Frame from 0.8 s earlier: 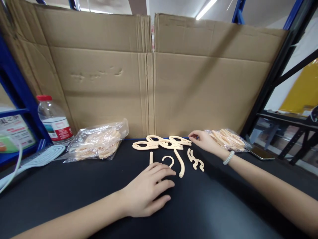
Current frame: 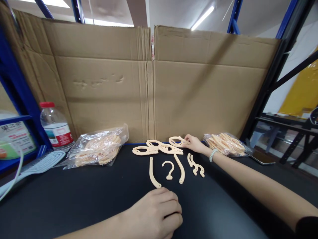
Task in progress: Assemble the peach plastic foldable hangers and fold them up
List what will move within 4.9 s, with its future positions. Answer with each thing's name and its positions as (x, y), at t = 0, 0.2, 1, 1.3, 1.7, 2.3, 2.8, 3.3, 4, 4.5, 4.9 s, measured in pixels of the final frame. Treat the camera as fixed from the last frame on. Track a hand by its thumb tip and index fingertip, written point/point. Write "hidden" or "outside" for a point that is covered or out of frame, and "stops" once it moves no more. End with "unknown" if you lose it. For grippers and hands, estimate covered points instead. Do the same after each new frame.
peach plastic foldable hanger: (179, 141) (179, 141) (177, 180) (174, 190) (163, 186) (174, 188) (160, 213) (160, 219) (155, 195) (164, 194) (165, 192)
small peach hanger clip: hidden hidden hidden hidden hidden (192, 152) (199, 180) (200, 192) (196, 151) (196, 162) (197, 165)
left hand: (176, 221)/(185, 225) (176, 222)/(186, 227) (164, 177)/(164, 165) (172, 188)/(173, 184) (154, 168)/(156, 175) (176, 198)/(171, 198) (181, 189)/(180, 190) (178, 192)/(172, 210) (172, 177)/(174, 175) (170, 174)/(170, 168) (166, 166)/(172, 168)
right hand: (183, 144)/(185, 142) (185, 143)/(186, 141) (183, 168)/(182, 170) (180, 184)/(179, 180) (184, 173)/(185, 176) (185, 169)/(187, 169) (182, 184)/(179, 184) (186, 188)/(181, 198) (198, 160)/(191, 147) (196, 160)/(190, 153) (174, 217)/(175, 219)

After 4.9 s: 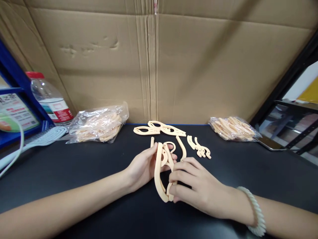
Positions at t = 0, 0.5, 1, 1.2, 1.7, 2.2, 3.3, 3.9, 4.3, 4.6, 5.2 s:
peach plastic foldable hanger: (163, 171) (164, 172) (160, 166) (161, 165) (163, 162) (164, 163) (165, 158) (168, 162) (168, 167) (159, 178) (150, 162)
curved peach hanger arm: hidden (194, 154) (204, 138) (189, 146) (186, 146) (186, 146) hidden (187, 149) stops
small peach hanger clip: hidden hidden hidden hidden hidden hidden (184, 168) (191, 175) (187, 167) (181, 175) (198, 142)
left hand: (166, 147)/(173, 149) (171, 152)/(170, 175) (167, 149)/(170, 174) (168, 150)/(172, 169) (169, 156)/(170, 163) (170, 154)/(170, 161) (170, 155)/(172, 156) (168, 165)/(169, 163) (174, 168)/(166, 176) (171, 165)/(165, 177) (156, 137)/(153, 143)
right hand: (172, 194)/(173, 196) (181, 175)/(182, 185) (191, 154)/(190, 159) (191, 158)/(190, 162) (189, 158)/(181, 160) (185, 161)/(177, 159) (190, 156)/(180, 147) (181, 163)/(178, 172) (179, 167)/(182, 179) (182, 175)/(188, 189) (205, 143)/(195, 147)

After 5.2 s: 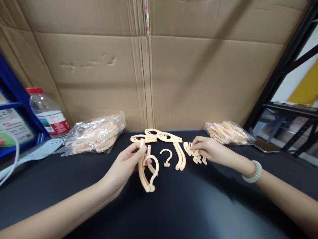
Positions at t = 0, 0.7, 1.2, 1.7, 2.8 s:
peach plastic foldable hanger: (145, 171) (150, 190) (147, 179) (143, 179) (144, 157)
peach hanger hook: (155, 169) (176, 173) (184, 174) (179, 193) (164, 158)
left hand: (150, 146)/(148, 152) (153, 167)/(146, 148) (169, 198)/(167, 196) (164, 199)/(162, 210) (156, 178)/(157, 174)
right hand: (199, 149)/(190, 154) (171, 205)/(167, 198) (171, 200)/(176, 200) (168, 208)/(172, 207) (161, 168)/(158, 164)

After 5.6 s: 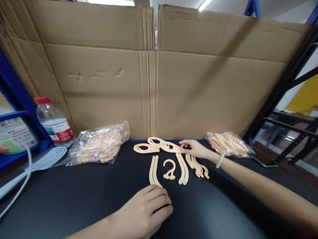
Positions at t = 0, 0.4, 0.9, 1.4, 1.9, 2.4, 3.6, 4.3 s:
peach plastic foldable hanger: (171, 147) (172, 146) (181, 140) (185, 157) (191, 153) (177, 192) (163, 185) (161, 207)
small peach hanger clip: hidden hidden hidden hidden hidden hidden (185, 156) (193, 175)
left hand: (165, 216)/(177, 213) (166, 212)/(179, 210) (164, 205)/(174, 206) (163, 200)/(170, 183) (162, 198)/(166, 170) (173, 195)/(176, 185) (151, 174)/(154, 175) (171, 194)/(167, 195)
right hand: (181, 151)/(178, 145) (181, 150)/(180, 146) (189, 136)/(189, 135) (200, 150)/(197, 149) (205, 147)/(202, 146) (189, 174)/(182, 170) (189, 169)/(192, 173) (181, 184)/(186, 183)

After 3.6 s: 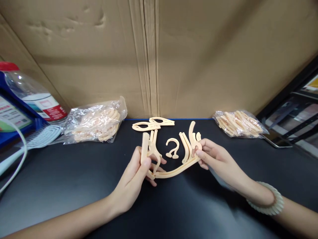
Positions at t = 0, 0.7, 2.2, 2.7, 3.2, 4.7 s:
peach plastic foldable hanger: (164, 167) (162, 190) (154, 185) (159, 177) (163, 178) (165, 168)
small peach hanger clip: (192, 136) (202, 159) (230, 141) (201, 137) (207, 145) hidden
curved peach hanger arm: hidden hidden hidden hidden (172, 180) (196, 152)
left hand: (149, 155)/(154, 156) (173, 178)/(169, 177) (171, 161)/(169, 176) (166, 161)/(168, 158) (168, 160)/(171, 156) (168, 155)/(170, 166)
right hand: (195, 150)/(198, 155) (185, 166)/(191, 166) (212, 141)/(201, 143) (205, 140)/(199, 131) (184, 188)/(174, 183) (195, 162)/(192, 165)

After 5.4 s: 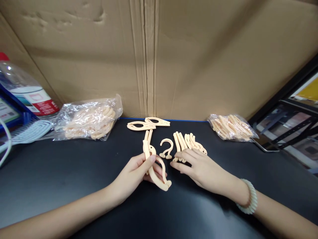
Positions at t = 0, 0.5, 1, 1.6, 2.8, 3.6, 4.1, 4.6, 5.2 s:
peach plastic foldable hanger: (156, 169) (157, 170) (161, 165) (160, 160) (156, 183) (139, 176) (150, 168) (154, 177) (153, 177)
small peach hanger clip: hidden hidden hidden (182, 163) (180, 179) (196, 146) (197, 144) hidden hidden
left hand: (160, 155)/(162, 164) (163, 159)/(164, 165) (164, 170)/(165, 159) (157, 164)/(163, 155) (164, 170)/(159, 179) (149, 146)/(148, 156) (147, 144)/(145, 154) (156, 154)/(151, 162) (169, 190)/(166, 197)
right hand: (182, 167)/(172, 164) (178, 183)/(164, 180) (172, 188)/(174, 185) (187, 158)/(182, 151) (175, 181)/(183, 196) (204, 148)/(185, 147) (194, 152)/(193, 150) (174, 192)/(167, 181) (172, 200)/(178, 198)

